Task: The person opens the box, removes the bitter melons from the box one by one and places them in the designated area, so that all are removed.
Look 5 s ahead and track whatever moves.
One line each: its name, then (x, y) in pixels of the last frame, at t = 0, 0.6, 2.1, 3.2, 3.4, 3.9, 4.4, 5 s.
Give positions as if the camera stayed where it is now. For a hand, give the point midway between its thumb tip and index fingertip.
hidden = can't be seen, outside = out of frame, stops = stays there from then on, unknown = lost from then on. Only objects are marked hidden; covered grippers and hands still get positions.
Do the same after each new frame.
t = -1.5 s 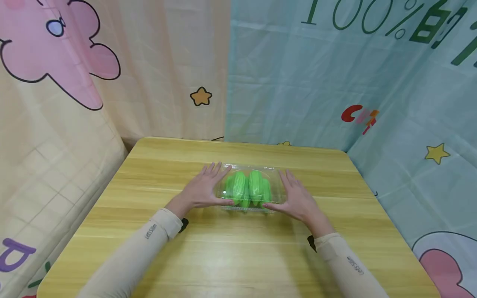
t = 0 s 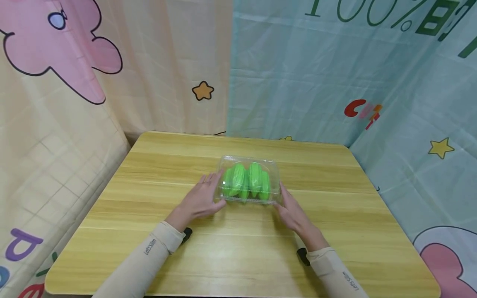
clear plastic clamshell box: (248, 180) (249, 181) (251, 176) (251, 169) stops
left hand: (222, 185) (220, 185) (225, 155) (221, 148) (221, 151) (224, 156) (224, 157) (237, 176)
right hand: (276, 190) (276, 192) (285, 165) (279, 157) (277, 159) (275, 162) (275, 163) (277, 154)

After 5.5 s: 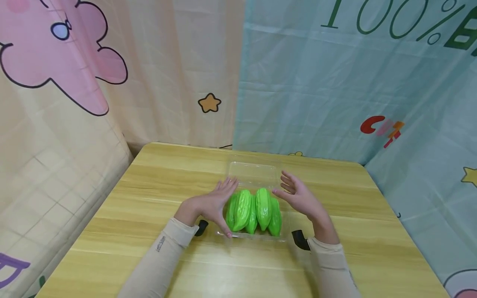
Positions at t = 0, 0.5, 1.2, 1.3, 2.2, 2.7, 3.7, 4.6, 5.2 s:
green bitter melon: (263, 208) (263, 208) (262, 202) (261, 202) (269, 194) (298, 182) (312, 198) stops
right hand: (277, 181) (268, 189) (259, 195) (257, 197) (267, 189) (297, 179) (313, 195) (296, 182) (272, 197)

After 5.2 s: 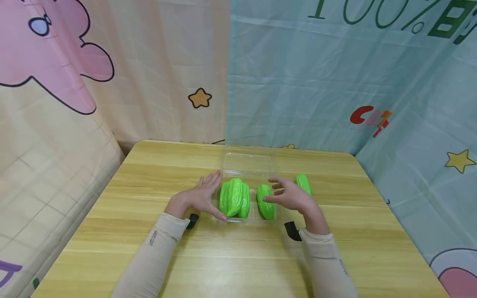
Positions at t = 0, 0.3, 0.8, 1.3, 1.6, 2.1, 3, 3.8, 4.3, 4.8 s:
green bitter melon: (265, 202) (265, 202) (265, 201) (262, 201) (262, 200) (270, 186) (305, 175) (319, 184) (318, 189) (316, 188)
right hand: (264, 190) (258, 194) (260, 199) (258, 201) (260, 200) (269, 184) (305, 174) (321, 184) (320, 188) (318, 186)

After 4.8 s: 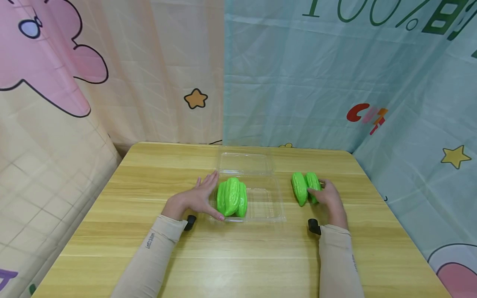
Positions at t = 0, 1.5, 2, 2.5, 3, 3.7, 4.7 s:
green bitter melon: (243, 200) (243, 200) (243, 200) (243, 200) (242, 201) (248, 199) (257, 185)
right hand: (315, 185) (290, 166) (269, 172) (248, 183) (241, 193) (243, 199) (257, 184)

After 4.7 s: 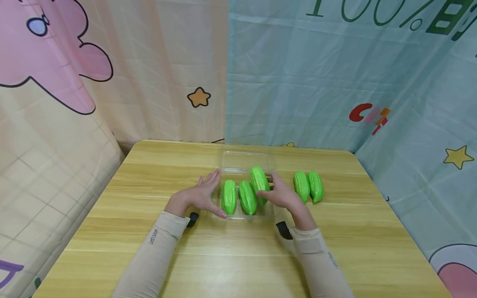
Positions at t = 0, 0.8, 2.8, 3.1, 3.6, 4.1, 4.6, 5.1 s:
green bitter melon: (259, 184) (295, 170) (327, 188) stops
right hand: (260, 183) (296, 169) (330, 187) (327, 187) (333, 176) (325, 165) (299, 164) (272, 172)

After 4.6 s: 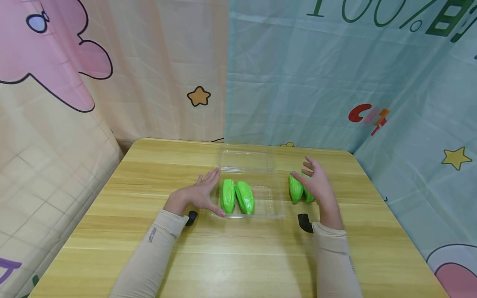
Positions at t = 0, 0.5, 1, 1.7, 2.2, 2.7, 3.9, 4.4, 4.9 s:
green bitter melon: (244, 198) (244, 198) (244, 198) (245, 195) (245, 194) (254, 182) (299, 166) (327, 169) (338, 178)
right hand: (299, 164) (272, 172) (249, 184) (242, 197) (243, 196) (252, 185) (300, 169) (329, 172) (340, 181)

